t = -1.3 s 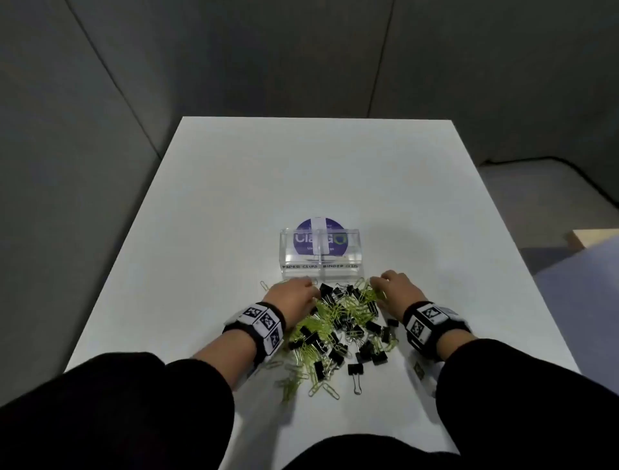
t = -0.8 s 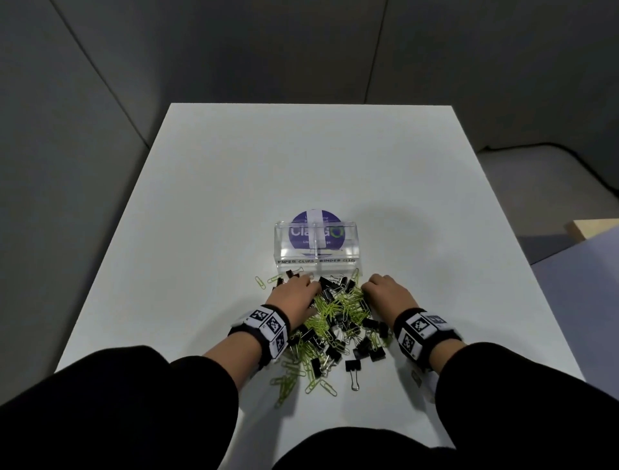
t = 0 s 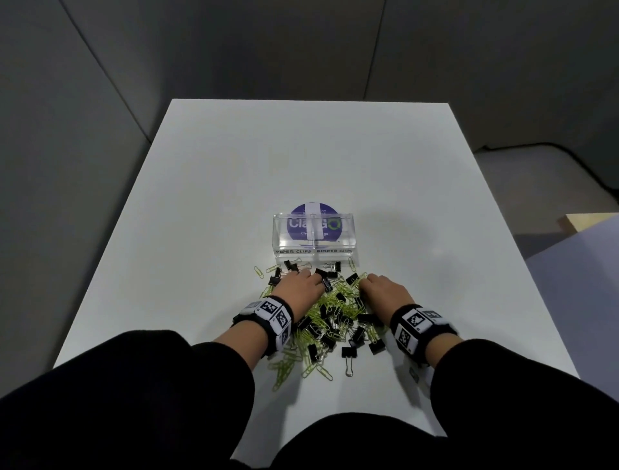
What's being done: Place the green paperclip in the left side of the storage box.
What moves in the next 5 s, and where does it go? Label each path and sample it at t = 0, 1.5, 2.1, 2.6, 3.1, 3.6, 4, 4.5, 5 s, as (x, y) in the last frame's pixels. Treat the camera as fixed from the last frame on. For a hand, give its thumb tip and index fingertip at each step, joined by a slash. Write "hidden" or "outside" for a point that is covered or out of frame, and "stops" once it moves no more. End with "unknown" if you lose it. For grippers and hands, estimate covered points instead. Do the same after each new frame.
left hand: (310, 293)/(321, 285) (308, 295)/(321, 284) (299, 291)/(305, 289) (297, 289)/(280, 304) (260, 298)/(269, 305) (291, 312)/(289, 296) (294, 310)/(289, 300) (289, 305)/(282, 299) (272, 235)/(270, 235)
right hand: (365, 293)/(362, 286) (337, 301)/(341, 284) (333, 292)/(338, 290) (346, 291)/(347, 289) (314, 295)/(325, 302) (311, 313)/(316, 303) (314, 317)/(320, 308) (319, 303)/(327, 305) (301, 218)/(307, 224)

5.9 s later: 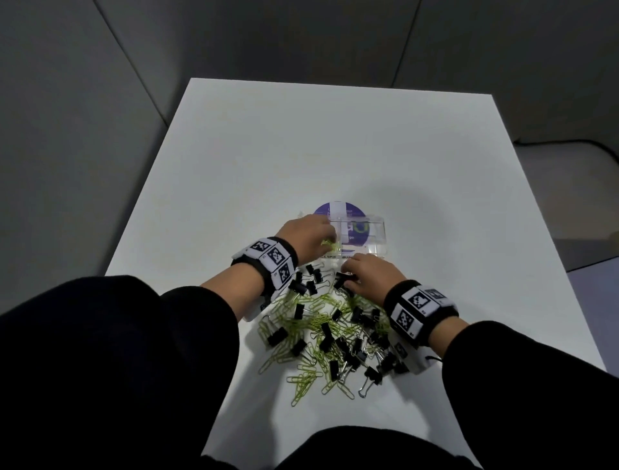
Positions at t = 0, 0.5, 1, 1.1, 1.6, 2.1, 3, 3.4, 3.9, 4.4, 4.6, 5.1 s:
large black binder clip: hidden hidden hidden hidden hidden hidden (310, 308) (310, 308) (310, 308) (314, 309) (315, 312) (300, 281)
bunch of green paperclips: (330, 246) (317, 235) stops
left hand: (333, 243)/(336, 236) (318, 289)/(323, 277) (317, 296)/(321, 287) (321, 295)/(324, 286) (309, 267)/(312, 254) (334, 263)/(340, 253) (291, 294)/(300, 279) (304, 288)/(304, 285) (302, 263)/(306, 256) (311, 311)/(318, 289) (316, 313)/(320, 299) (303, 280)/(301, 269)
right hand: (343, 279)/(340, 268) (351, 303)/(336, 289) (357, 305)/(344, 289) (357, 294)/(347, 280) (379, 259)/(370, 248) (395, 263)/(392, 250) (368, 286)/(361, 280) (370, 257)/(367, 258) (390, 248)/(385, 238) (377, 288)/(374, 287) (368, 300)/(364, 298) (335, 309)/(333, 295)

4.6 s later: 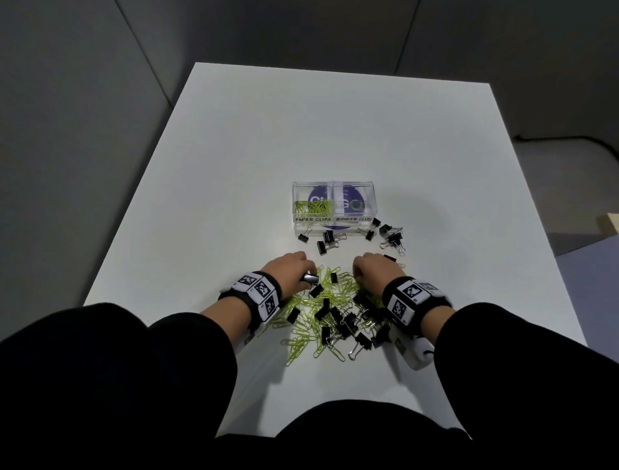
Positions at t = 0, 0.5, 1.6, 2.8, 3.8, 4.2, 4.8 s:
large black binder clip: (309, 278) (296, 250) (289, 235) stops
small black binder clip: (334, 277) (330, 277) (339, 261) hidden (361, 252) stops
left hand: (312, 283)/(315, 271) (299, 251)/(298, 242) (332, 260)/(328, 255) (300, 243)/(304, 256) (301, 292)/(296, 275) (299, 294)/(300, 274) (301, 275)/(300, 272)
right hand: (361, 272)/(358, 272) (329, 279)/(328, 268) (336, 252)/(334, 251) (357, 245)/(357, 239) (335, 294)/(321, 278) (330, 296)/(322, 280) (340, 285)/(334, 277)

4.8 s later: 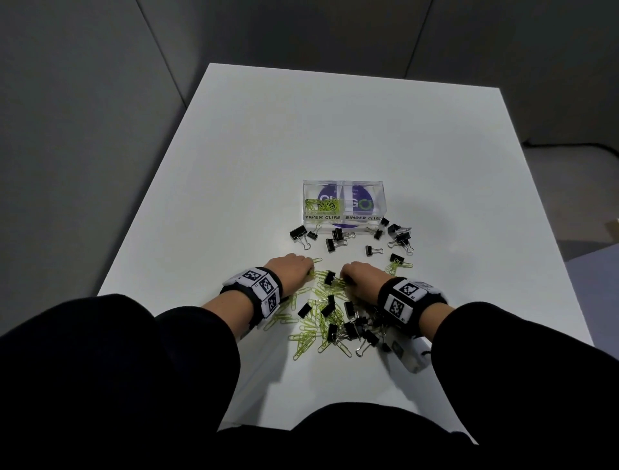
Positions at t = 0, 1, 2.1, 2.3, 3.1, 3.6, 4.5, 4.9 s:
black binder clip: (330, 278) (330, 278) (330, 278) (330, 278) (330, 278) (330, 278) (335, 272) (311, 254)
bunch of green paperclips: hidden hidden hidden hidden (303, 197) (326, 204) hidden hidden
left hand: (309, 271)/(308, 269) (314, 261)/(301, 272) (332, 285)/(325, 276) (327, 282)/(322, 274) (296, 195)/(291, 198) (330, 191)/(329, 190) (335, 275)/(336, 260) (320, 257)/(323, 240)
right hand: (348, 283)/(342, 275) (355, 261)/(373, 274) (358, 289)/(361, 281) (362, 287)/(362, 281) (331, 187)/(329, 187) (349, 229)/(347, 232) (358, 276)/(356, 273) (347, 265)/(338, 257)

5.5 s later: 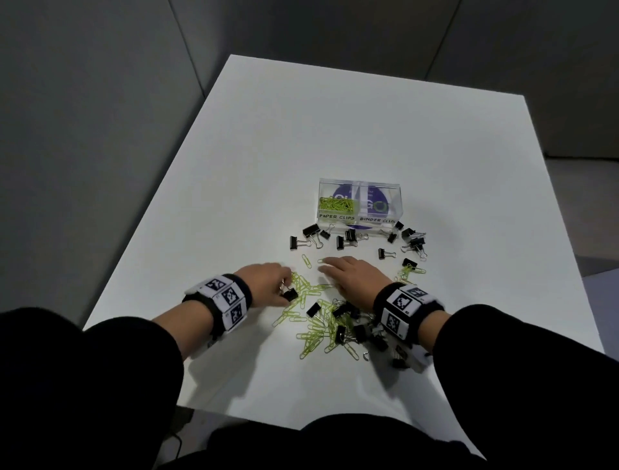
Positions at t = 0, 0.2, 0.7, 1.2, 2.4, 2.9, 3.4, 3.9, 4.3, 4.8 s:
large black binder clip: (289, 295) (301, 301) (288, 247) (286, 257) stops
black binder clip: (313, 309) (313, 309) (313, 309) (313, 309) (327, 311) (309, 246) (319, 260) stops
left hand: (290, 300)/(287, 284) (302, 305)/(306, 290) (291, 252)/(291, 239) (283, 321)/(292, 289) (328, 315)/(334, 296) (313, 248)/(316, 231) (320, 284)/(338, 264) (343, 300)/(355, 275) (349, 311)/(359, 291) (358, 320)/(365, 300)
right hand: (340, 283)/(320, 266) (337, 284)/(309, 262) (325, 286)/(298, 266) (350, 298)/(327, 276) (376, 257)/(376, 255) (380, 264)/(378, 258) (419, 287)/(417, 280) (412, 283)/(404, 267) (412, 286)/(405, 274) (385, 279)/(376, 267)

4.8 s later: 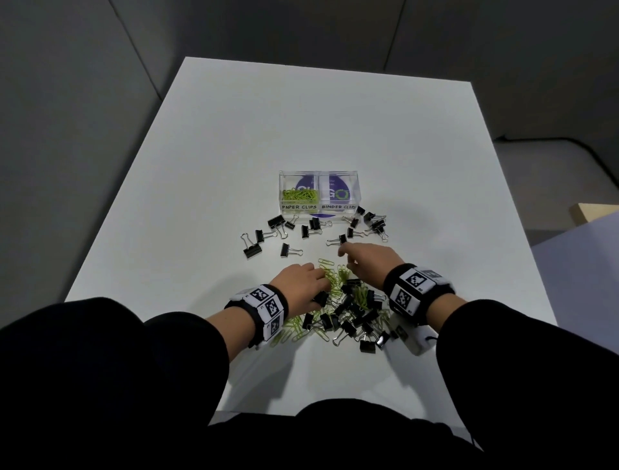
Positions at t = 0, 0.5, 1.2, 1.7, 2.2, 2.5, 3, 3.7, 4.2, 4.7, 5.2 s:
black binder clip: (321, 298) (300, 279) (272, 252) (258, 261) stops
black binder clip: (308, 321) (308, 321) (308, 321) (308, 321) (308, 321) (308, 321) (308, 322) (292, 270) (282, 237) (305, 231) (305, 231)
left hand: (325, 303)/(331, 283) (328, 292)/(326, 286) (285, 251)/(281, 240) (323, 294)/(326, 282) (325, 289)/(323, 283) (314, 279)/(323, 277) (308, 328)/(314, 304) (314, 308)/(303, 306) (290, 239)/(281, 235) (332, 271)/(336, 262) (328, 312)/(339, 296)
right hand: (347, 261)/(339, 251) (350, 288)/(353, 278) (331, 265)/(331, 264) (346, 287)/(348, 274) (347, 282)/(349, 271) (349, 293)/(351, 281) (372, 329)/(376, 313) (373, 314)/(380, 319) (382, 226)/(382, 233) (365, 259)/(361, 253) (388, 340)/(388, 318)

